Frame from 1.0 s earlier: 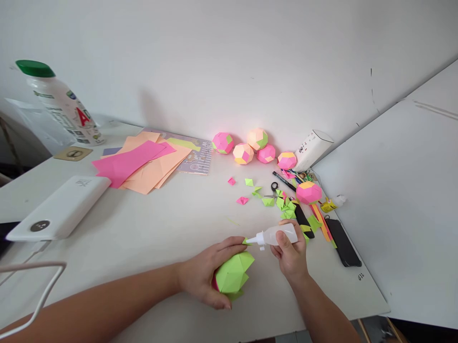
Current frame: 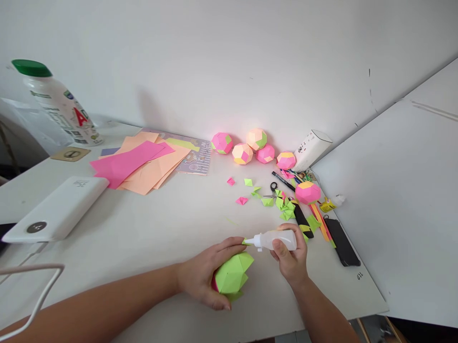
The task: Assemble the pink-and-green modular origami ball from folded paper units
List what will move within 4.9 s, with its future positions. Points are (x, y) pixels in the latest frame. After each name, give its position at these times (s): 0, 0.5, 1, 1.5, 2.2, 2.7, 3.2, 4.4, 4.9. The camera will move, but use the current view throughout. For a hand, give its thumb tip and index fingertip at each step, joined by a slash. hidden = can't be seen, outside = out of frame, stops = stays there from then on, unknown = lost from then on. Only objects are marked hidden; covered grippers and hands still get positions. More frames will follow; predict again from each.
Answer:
translucent glue bottle: (276, 240) (276, 239) (275, 239) (277, 240) (277, 240) (279, 239) (280, 239) (275, 253) (282, 247)
right hand: (273, 239)/(278, 232) (273, 239)/(279, 231) (274, 238)/(279, 231) (274, 238)/(280, 231) (275, 238)/(280, 231) (278, 235)/(282, 229) (276, 237)/(281, 230) (269, 256)/(273, 247) (276, 249)/(281, 240)

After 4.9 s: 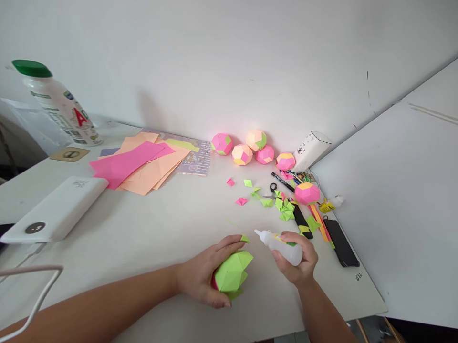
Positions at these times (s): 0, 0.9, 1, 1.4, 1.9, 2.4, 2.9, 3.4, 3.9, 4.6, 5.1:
pink-and-green origami ball: (231, 272) (229, 262) (229, 263) (229, 263) (230, 264) (229, 269) (228, 253) stops
translucent glue bottle: (282, 248) (284, 217) (281, 215) (268, 217) stops
green folded paper unit: (245, 239) (240, 228) (240, 227) (239, 228) (241, 229) (243, 234) (259, 232) (249, 244) (247, 247) (245, 250) (245, 251)
left hand: (226, 316)/(246, 245) (230, 296)/(242, 235) (230, 295)/(242, 234) (228, 297)/(241, 235) (227, 300)/(242, 237) (226, 305)/(246, 241) (233, 281)/(242, 231) (234, 273)/(240, 229) stops
right hand: (276, 250)/(281, 241) (276, 223)/(289, 222) (270, 222)/(284, 221) (261, 222)/(274, 221) (277, 227)/(283, 231) (248, 239)/(247, 240) (262, 231)/(262, 237) (252, 240)/(254, 246) (251, 241)/(253, 248) (249, 245)/(252, 252) (248, 247)/(252, 254)

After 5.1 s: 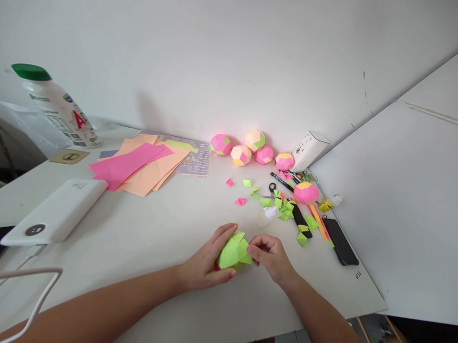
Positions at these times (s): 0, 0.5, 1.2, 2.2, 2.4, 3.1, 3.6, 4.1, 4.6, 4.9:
pink-and-green origami ball: (231, 252) (233, 253) (233, 253) (234, 255) (235, 256) (236, 261) (244, 248) (247, 236) (232, 232) (232, 233)
left hand: (236, 273)/(241, 228) (234, 269)/(243, 233) (234, 269)/(244, 233) (236, 273)/(245, 235) (235, 277)/(245, 236) (236, 289)/(247, 240) (236, 272)/(240, 231) (242, 267)/(245, 270) (235, 249)/(239, 242) (232, 242)/(238, 240)
right hand: (247, 247)/(252, 254) (248, 247)/(254, 255) (247, 245)/(253, 253) (245, 250)/(250, 257) (245, 251)/(251, 258) (245, 255)/(251, 259) (254, 245)/(256, 250) (256, 235)/(254, 237) (244, 243)/(245, 248) (238, 248)/(238, 248)

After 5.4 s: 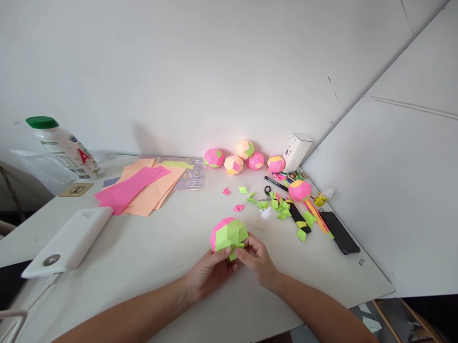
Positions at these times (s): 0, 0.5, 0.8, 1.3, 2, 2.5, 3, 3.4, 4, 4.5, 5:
pink-and-green origami ball: (229, 237) (228, 238) (229, 238) (229, 238) (216, 222) stops
green folded paper unit: (263, 205) (263, 205) (263, 205) (263, 205) (263, 205) hidden hidden hidden (244, 200) (238, 222) (232, 232)
pink folded paper unit: (239, 208) (239, 208) (239, 208) (239, 208) (239, 208) (237, 208) (234, 216) (232, 224) stops
green folded paper unit: (251, 196) (251, 196) (251, 196) (251, 196) (251, 196) (251, 196) (251, 196) (250, 194) (247, 187) stops
left hand: (233, 247)/(237, 235) (232, 247)/(238, 234) (233, 248)/(239, 236) (233, 248)/(237, 237) (220, 227)/(222, 223) (219, 224)/(223, 220) (219, 224)/(223, 220) (219, 224)/(222, 221) (219, 223)/(226, 218) stops
right hand: (236, 250)/(240, 253) (236, 250)/(238, 251) (235, 252)/(235, 252) (235, 252)/(235, 252) (241, 241)/(241, 239) (238, 210)/(234, 207) (237, 216)/(234, 211) (240, 206)/(244, 204) (251, 204)/(245, 203) (245, 225)/(239, 227) (238, 243)/(231, 248)

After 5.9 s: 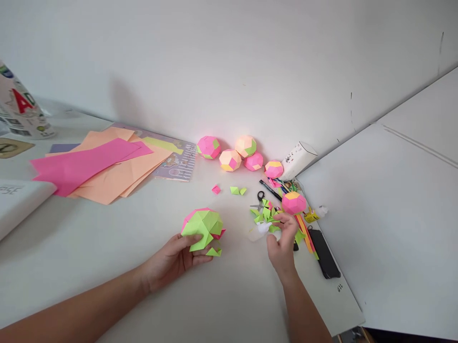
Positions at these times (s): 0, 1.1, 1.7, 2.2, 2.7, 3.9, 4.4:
translucent glue bottle: (260, 231) (248, 242) (247, 255) stops
right hand: (271, 234)/(278, 221) (244, 251)/(250, 232) (242, 256)/(250, 248) (245, 249)/(252, 245) stops

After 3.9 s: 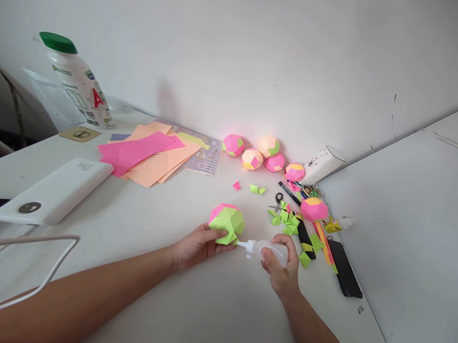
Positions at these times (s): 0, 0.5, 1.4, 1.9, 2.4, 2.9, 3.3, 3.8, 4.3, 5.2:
pink-and-green origami ball: (226, 223) (226, 223) (226, 223) (227, 223) (226, 224) (226, 224) (226, 223) (227, 223) (226, 223) (229, 237)
translucent glue bottle: (268, 252) (267, 252) (266, 256) (265, 258) (266, 257) (266, 259) (269, 257) (270, 255) (279, 226) (273, 227)
green folded paper unit: (235, 242) (235, 242) (235, 243) (236, 241) (236, 241) (236, 241) (236, 241) (236, 241) (235, 242) (232, 256)
left hand: (230, 233)/(236, 229) (230, 232)/(236, 229) (229, 233)/(237, 228) (229, 233)/(238, 226) (229, 234)/(238, 225) (229, 233)/(238, 226) (228, 232)/(236, 229) (228, 232)/(235, 229) (228, 230)/(238, 225) (225, 241)/(239, 238)
right hand: (265, 246)/(273, 246) (265, 247)/(273, 246) (262, 253)/(270, 250) (259, 258)/(267, 253) (259, 257)/(266, 254) (259, 259)/(266, 254) (261, 256)/(269, 253) (264, 255)/(271, 250) (284, 228)/(281, 224) (280, 233)/(291, 219)

